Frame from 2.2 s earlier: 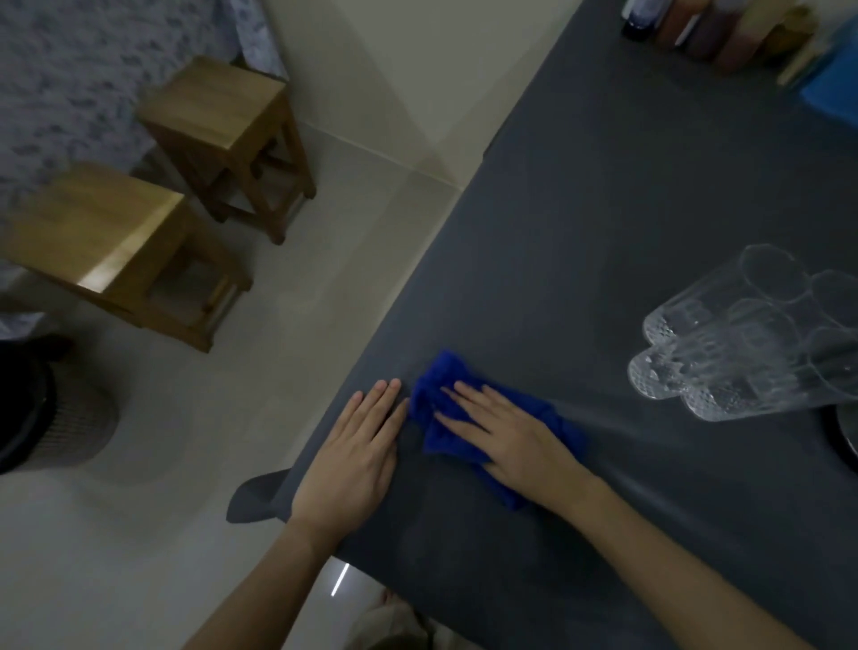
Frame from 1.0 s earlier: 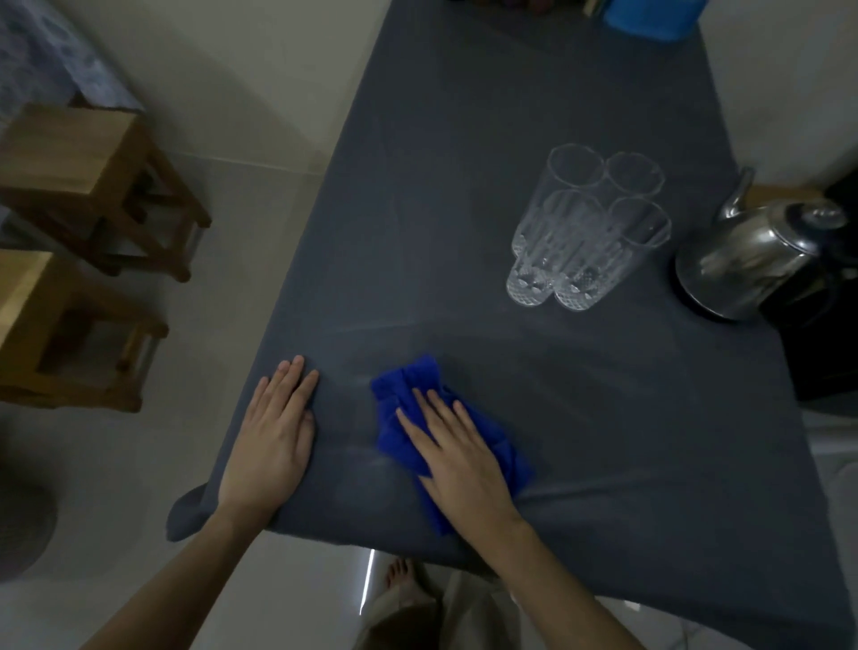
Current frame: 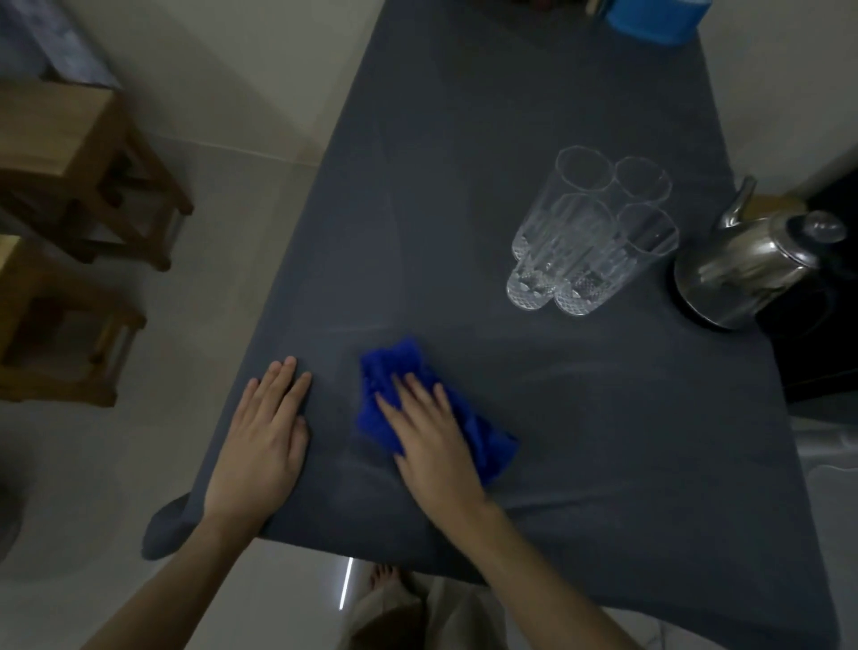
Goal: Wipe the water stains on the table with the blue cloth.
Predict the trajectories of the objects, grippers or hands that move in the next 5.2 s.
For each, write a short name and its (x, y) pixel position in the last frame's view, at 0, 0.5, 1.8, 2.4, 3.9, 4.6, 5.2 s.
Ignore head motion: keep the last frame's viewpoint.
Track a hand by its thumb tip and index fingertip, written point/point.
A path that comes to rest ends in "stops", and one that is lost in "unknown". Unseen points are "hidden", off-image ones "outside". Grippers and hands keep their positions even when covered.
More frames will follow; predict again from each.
blue cloth: (426, 414) (686, 446) (530, 438) (550, 446) (445, 395) (385, 405) (515, 433)
right hand: (399, 447)/(383, 393) (662, 463)/(651, 398) (508, 467)/(483, 411) (589, 511)/(497, 435) (450, 427)/(400, 383) (367, 435)/(338, 400) (486, 466)/(473, 409)

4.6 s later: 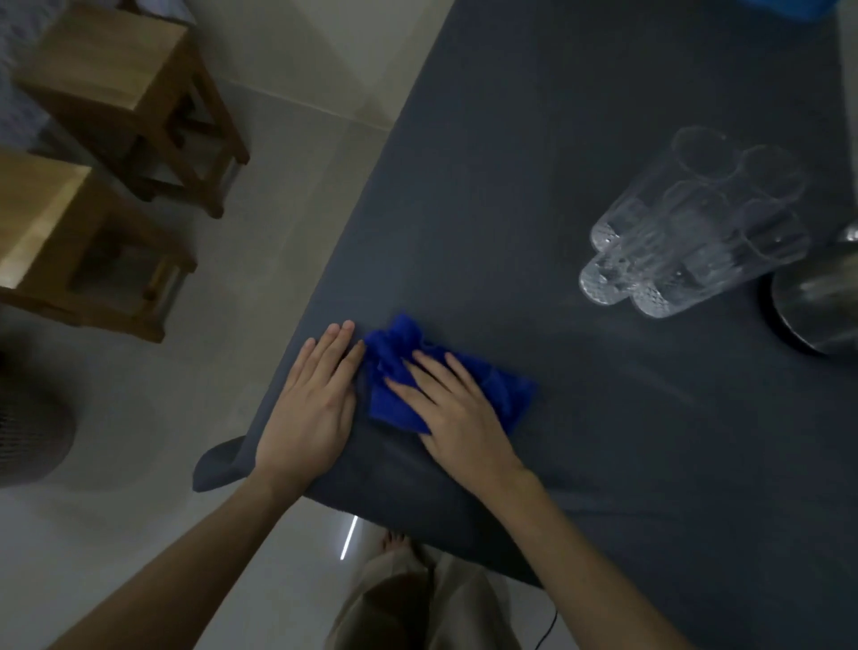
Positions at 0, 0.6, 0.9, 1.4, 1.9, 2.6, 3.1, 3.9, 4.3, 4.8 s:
blue cloth: (440, 383) (573, 433) (486, 450) (827, 545) (603, 435) (647, 428) (646, 422) (482, 336) (656, 409) (463, 388)
left hand: (352, 381)/(360, 338) (355, 379)/(361, 339) (357, 379)/(360, 340) (435, 391)/(425, 349) (429, 389)/(425, 349) (388, 387)/(381, 337) (389, 386)/(383, 337) (390, 386)/(383, 336) (386, 387)/(381, 338) (363, 376)/(377, 332)
right hand: (418, 411)/(393, 372) (536, 462)/(530, 400) (472, 473)/(449, 423) (787, 544)/(796, 502) (559, 452)/(565, 400) (608, 442)/(611, 388) (622, 460)/(610, 393) (470, 363)/(445, 315) (638, 451)/(620, 384) (443, 425)/(413, 374)

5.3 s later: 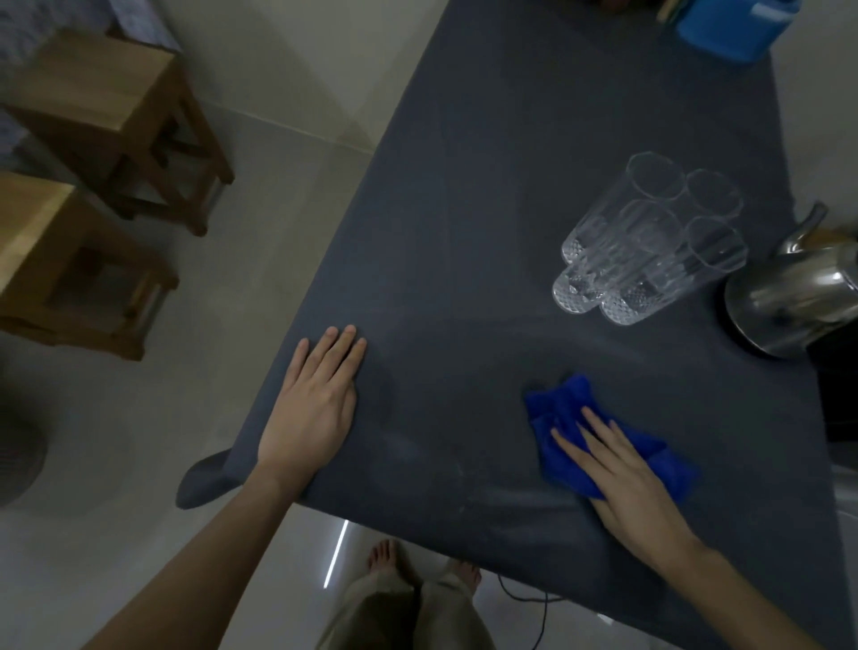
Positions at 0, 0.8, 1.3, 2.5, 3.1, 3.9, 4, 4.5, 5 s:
blue cloth: (599, 445) (647, 482) (479, 418) (633, 464) (522, 470) (511, 458) (457, 465) (591, 417) (477, 363)
left hand: (350, 379)/(357, 340) (355, 380)/(359, 341) (377, 395)/(363, 337) (464, 426)/(461, 368) (454, 416)/(451, 370) (379, 424)/(375, 379) (366, 393)/(359, 353) (354, 369)/(347, 332) (354, 367)/(348, 330)
right hand: (582, 495)/(549, 423) (624, 520)/(601, 460) (449, 456)/(433, 399) (606, 492)/(597, 441) (508, 514)/(486, 457) (504, 497)/(465, 455) (456, 500)/(411, 468) (579, 466)/(554, 401) (493, 395)/(445, 361)

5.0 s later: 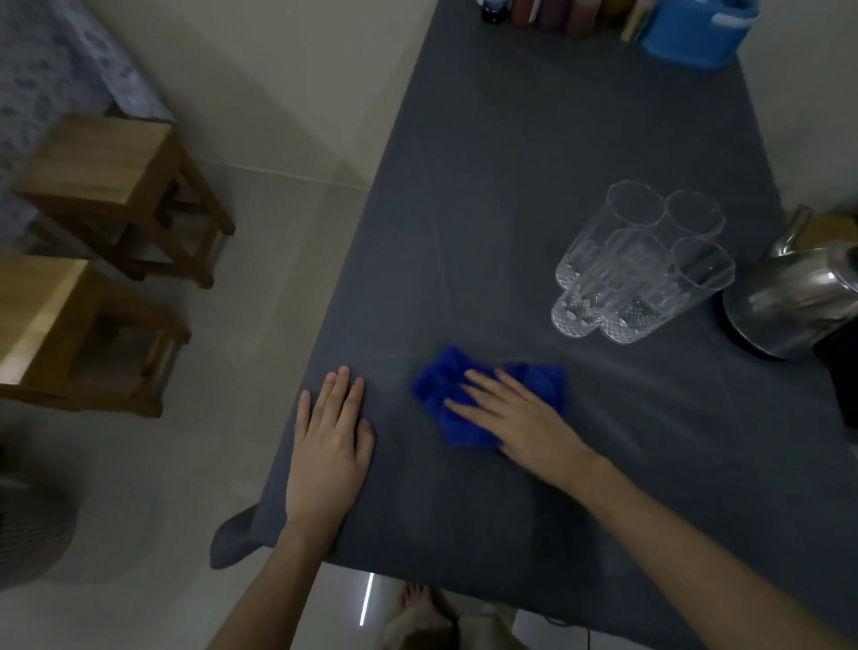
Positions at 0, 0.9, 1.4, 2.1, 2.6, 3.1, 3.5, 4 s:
blue cloth: (485, 398) (626, 471) (593, 433) (711, 495) (672, 498) (745, 497) (791, 541) outside
left hand: (366, 417)/(357, 380) (449, 457)/(433, 412) (450, 456)/(438, 408) (457, 457)/(445, 411) (466, 457)/(454, 412) (561, 463)/(555, 421) (597, 458)/(593, 416) (597, 448)/(585, 413)
right hand: (505, 429)/(455, 399) (612, 516)/(591, 458) (569, 459)/(551, 401) (670, 524)/(667, 465) (638, 534)/(624, 474) (681, 508)/(681, 455) (738, 568)/(732, 512) (762, 538)/(770, 492)

